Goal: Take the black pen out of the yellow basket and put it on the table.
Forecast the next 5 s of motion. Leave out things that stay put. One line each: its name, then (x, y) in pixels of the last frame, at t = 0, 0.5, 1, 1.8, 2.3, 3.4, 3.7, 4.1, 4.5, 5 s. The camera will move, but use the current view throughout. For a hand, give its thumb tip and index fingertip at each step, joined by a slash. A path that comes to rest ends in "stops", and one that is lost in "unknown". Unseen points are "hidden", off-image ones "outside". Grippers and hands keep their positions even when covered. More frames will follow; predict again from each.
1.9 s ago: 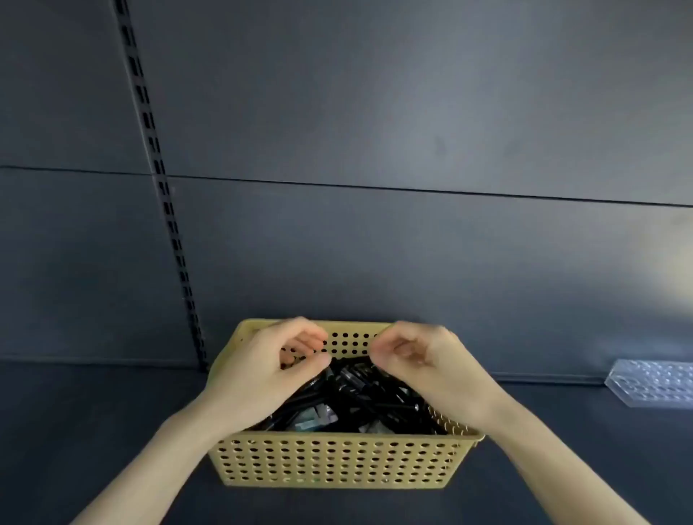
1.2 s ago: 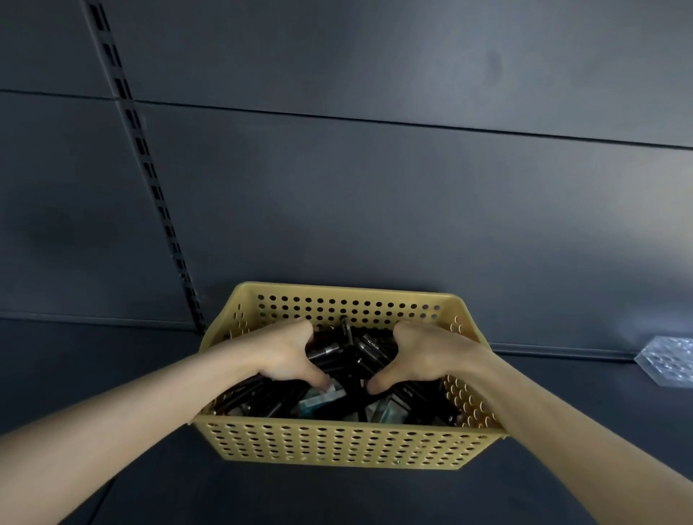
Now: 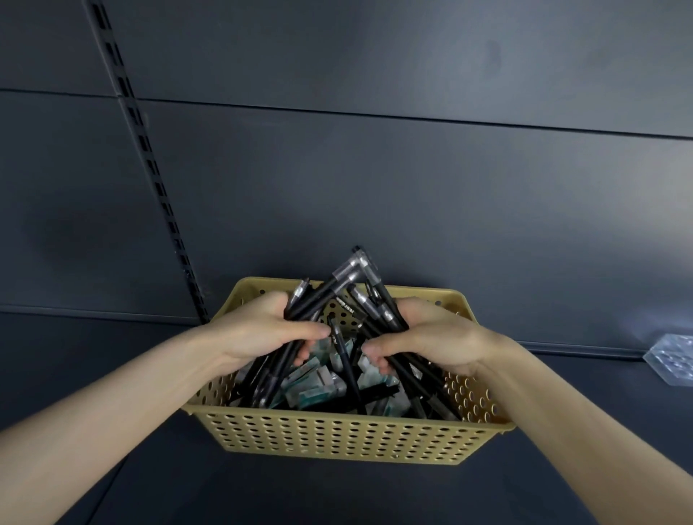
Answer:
bunch of black pens: (352, 330) (352, 308) (354, 308) (361, 298) (367, 302) (377, 283) (465, 332) outside outside (651, 418)
left hand: (333, 331)/(319, 328) (343, 312)/(335, 304) (347, 299)/(344, 310) (375, 269)/(385, 265) (381, 257)/(379, 235) (396, 234)/(397, 218) (512, 281)/(492, 261) outside outside (671, 376)/(638, 350)
right hand: (362, 352)/(365, 343) (360, 314)/(365, 297) (360, 314)/(359, 318) (340, 323)/(324, 313) (339, 341)/(331, 315) (342, 297)/(345, 291) (428, 340)/(437, 340) outside outside (676, 386)/(660, 375)

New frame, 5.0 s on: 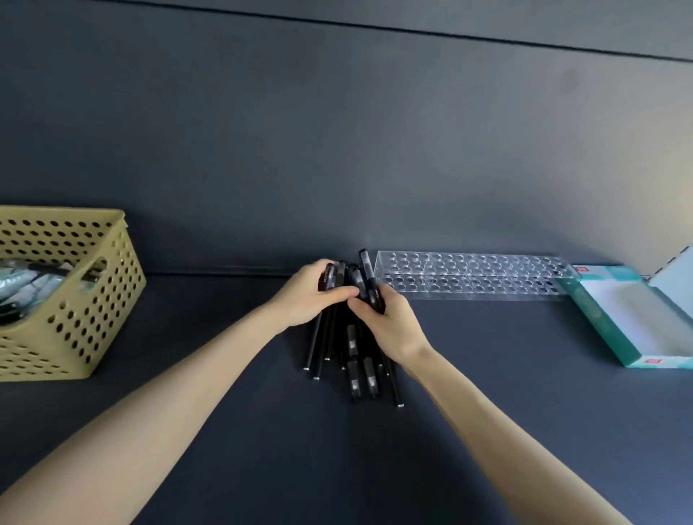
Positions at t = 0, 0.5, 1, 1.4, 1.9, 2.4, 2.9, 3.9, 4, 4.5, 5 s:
bunch of black pens: (350, 330) (348, 327) (342, 327) (343, 325) (345, 313) stops
left hand: (357, 289)/(349, 269) (344, 315)/(332, 281) (366, 357)/(349, 306) (334, 338)/(335, 305) (292, 329)/(292, 314) outside outside outside outside outside outside
right hand: (351, 297)/(353, 290) (369, 314)/(378, 281) (360, 314)/(364, 293) (364, 327)/(363, 297) (349, 315)/(348, 300) (93, 318)/(102, 306) outside outside outside outside outside

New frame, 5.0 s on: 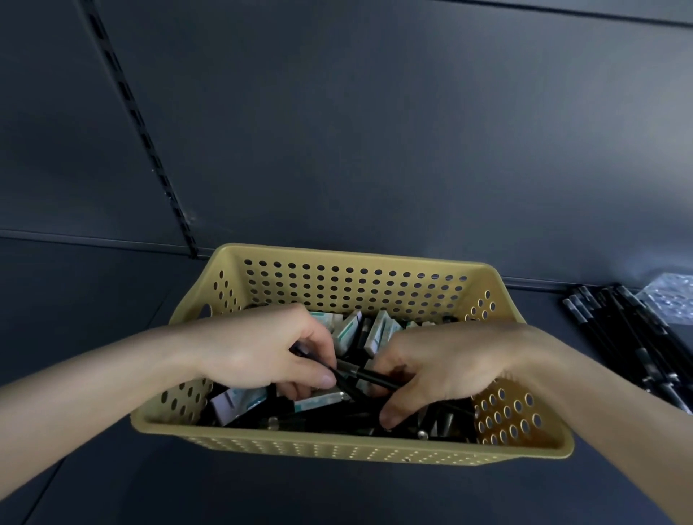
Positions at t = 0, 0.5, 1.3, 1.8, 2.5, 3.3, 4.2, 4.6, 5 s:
bunch of black pens: (363, 381) (363, 383) (390, 316) (394, 315) (391, 311) (397, 281) (391, 281) (480, 247) outside
left hand: (337, 378)/(339, 377) (348, 375)/(343, 374) (323, 351)/(294, 300) (326, 346)/(293, 302) (337, 355)/(308, 321) (331, 243)/(312, 263) (396, 224)/(392, 187) (506, 185)/(482, 150) outside
right hand: (369, 417)/(376, 407) (367, 415)/(366, 388) (386, 344)/(406, 357) (382, 329)/(404, 355) (383, 335)/(404, 352) (367, 292)/(365, 310) (364, 294)/(360, 311) (456, 266)/(451, 286) outside

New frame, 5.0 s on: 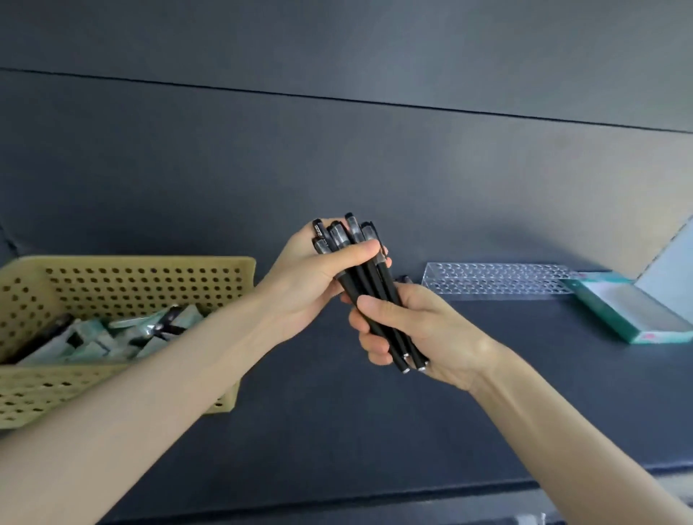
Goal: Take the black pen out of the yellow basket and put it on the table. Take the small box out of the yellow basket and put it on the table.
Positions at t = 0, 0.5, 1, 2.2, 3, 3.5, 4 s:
bunch of black pens: (368, 292) (444, 313) (420, 311) (403, 312) stops
left hand: (377, 247)/(373, 242) (447, 292)/(442, 297) (426, 289)/(405, 296) (380, 292)/(371, 289) (103, 304)/(118, 294) (92, 354)/(118, 335) (101, 372)/(109, 349)
right hand: (356, 300)/(339, 301) (439, 310)/(431, 317) (435, 301)/(447, 320) (413, 290)/(405, 283) (152, 294)/(155, 288) (111, 347)/(126, 332) (127, 372)/(138, 348)

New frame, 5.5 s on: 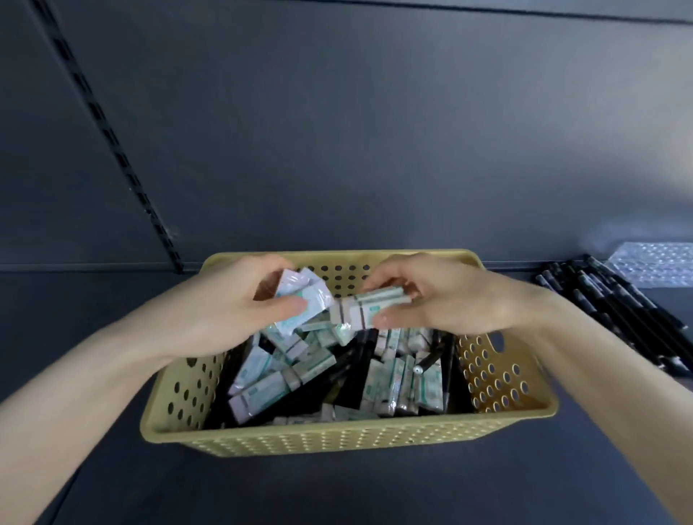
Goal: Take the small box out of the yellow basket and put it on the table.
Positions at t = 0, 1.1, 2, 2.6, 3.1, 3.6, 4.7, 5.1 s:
small white and teal boxes: (302, 300) outside outside outside outside outside hidden hidden
small white and teal boxes: (368, 310) outside outside outside outside outside hidden hidden
left hand: (312, 300)/(308, 271) outside outside outside outside outside (534, 418)/(505, 377) (387, 336)/(381, 307)
right hand: (367, 320)/(359, 302) outside outside outside outside outside (581, 362)/(548, 338) (422, 364)/(410, 329)

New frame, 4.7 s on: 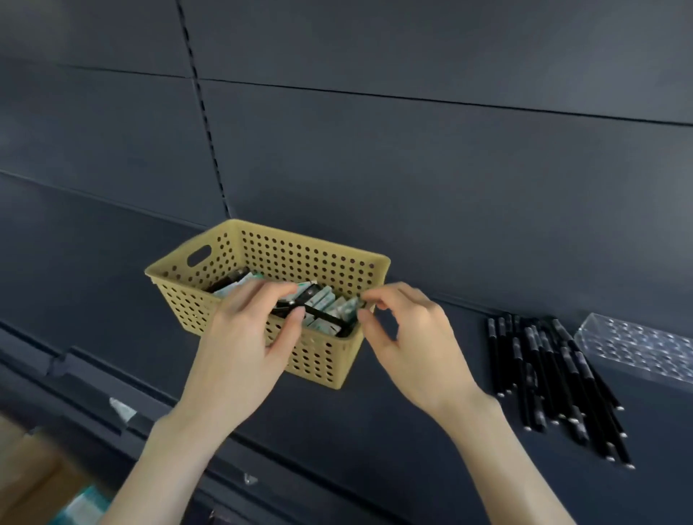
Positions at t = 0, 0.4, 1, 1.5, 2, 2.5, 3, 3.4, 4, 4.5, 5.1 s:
small white and teal boxes: hidden hidden (268, 290) (268, 293) (264, 299) (258, 286) (247, 286) (255, 295) (257, 282) (260, 296) (270, 282)
small white and teal boxes: hidden hidden (289, 283) (286, 285) (290, 289) (281, 286) (277, 294) (279, 278) (290, 300) (289, 317) (305, 301)
left hand: (300, 312)/(300, 291) (271, 267)/(281, 256) (269, 296)/(282, 279) (267, 303)/(280, 283) (270, 303)/(278, 290) (255, 295)/(269, 284) (245, 294)/(243, 284) (253, 298)/(267, 283) (256, 287)/(250, 279) (259, 306)/(266, 293) (274, 286)/(286, 278)
right hand: (361, 307)/(358, 294) (300, 305)/(310, 288) (289, 292)/(298, 290) (289, 277)/(295, 284) (296, 288)/(289, 284) (284, 280)/(285, 278) (280, 286)/(288, 289) (276, 277)/(284, 275) (288, 303)/(284, 294) (284, 315)/(282, 310) (297, 303)/(306, 297)

